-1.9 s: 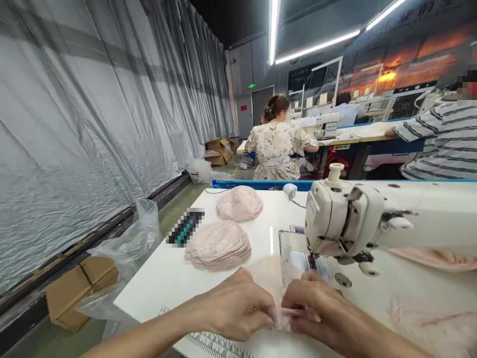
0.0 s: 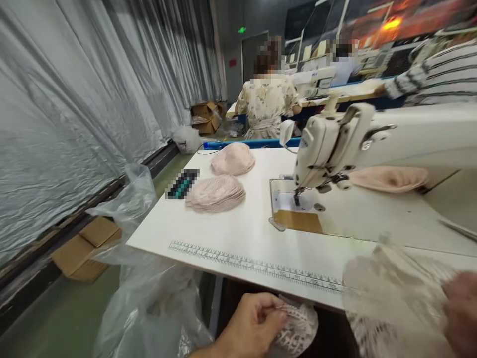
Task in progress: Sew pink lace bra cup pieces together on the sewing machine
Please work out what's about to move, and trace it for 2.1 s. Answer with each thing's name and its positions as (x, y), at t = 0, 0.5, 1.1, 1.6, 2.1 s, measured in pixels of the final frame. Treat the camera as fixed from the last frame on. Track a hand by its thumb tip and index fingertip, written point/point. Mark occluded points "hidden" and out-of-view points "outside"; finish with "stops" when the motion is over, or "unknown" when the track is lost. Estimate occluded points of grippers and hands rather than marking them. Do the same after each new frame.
pink lace bra cup piece with sheer mesh: (294, 327) outside outside (287, 357) outside
left hand: (295, 317)/(291, 323) outside outside outside outside

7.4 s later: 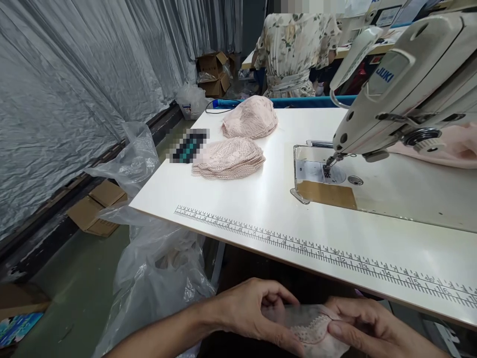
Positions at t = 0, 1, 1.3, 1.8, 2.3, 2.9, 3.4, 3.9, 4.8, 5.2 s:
pink lace bra cup piece with sheer mesh: (312, 331) (309, 335) (307, 337) (314, 346) (314, 350) (316, 348) (320, 354) (316, 355) (312, 349) (312, 350)
left hand: outside/(298, 311) outside/(300, 346) outside/(297, 344) outside/(305, 346) outside/(305, 342) (283, 342)/(309, 337) outside/(306, 357) (314, 347)/(305, 346) outside/(306, 344) outside/(301, 353)
right hand: (321, 316)/(329, 345) (312, 340)/(330, 349) (308, 340)/(321, 356) (315, 346)/outside outside (317, 357)/(337, 353) outside outside unknown

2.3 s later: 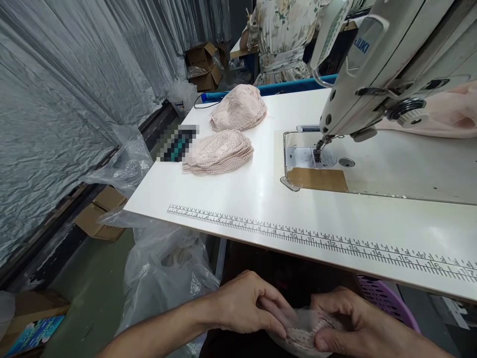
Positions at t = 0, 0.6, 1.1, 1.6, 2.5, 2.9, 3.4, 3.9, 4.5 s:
left hand: (292, 342)/(298, 326) (276, 327)/(301, 320) (316, 353)/(298, 340) (301, 330)/(297, 329) outside/(300, 328) (295, 347)/(294, 336) outside/(300, 337) outside/(298, 337) outside/(300, 337)
right hand: (307, 341)/(329, 344) (309, 338)/(328, 334) (309, 344)/(312, 347) (311, 345)/(327, 357) unknown

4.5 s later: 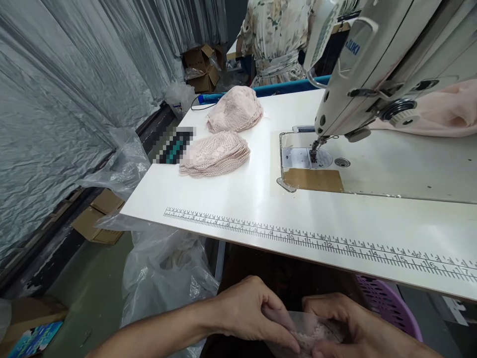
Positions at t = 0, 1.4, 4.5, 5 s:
pink lace bra cup piece with sheer mesh: (306, 335) (296, 330) stops
left hand: outside/(299, 341) (291, 350)/(279, 340) (302, 353)/(289, 339) outside/(288, 339)
right hand: (306, 350)/(320, 350) (298, 328)/(324, 356) unknown

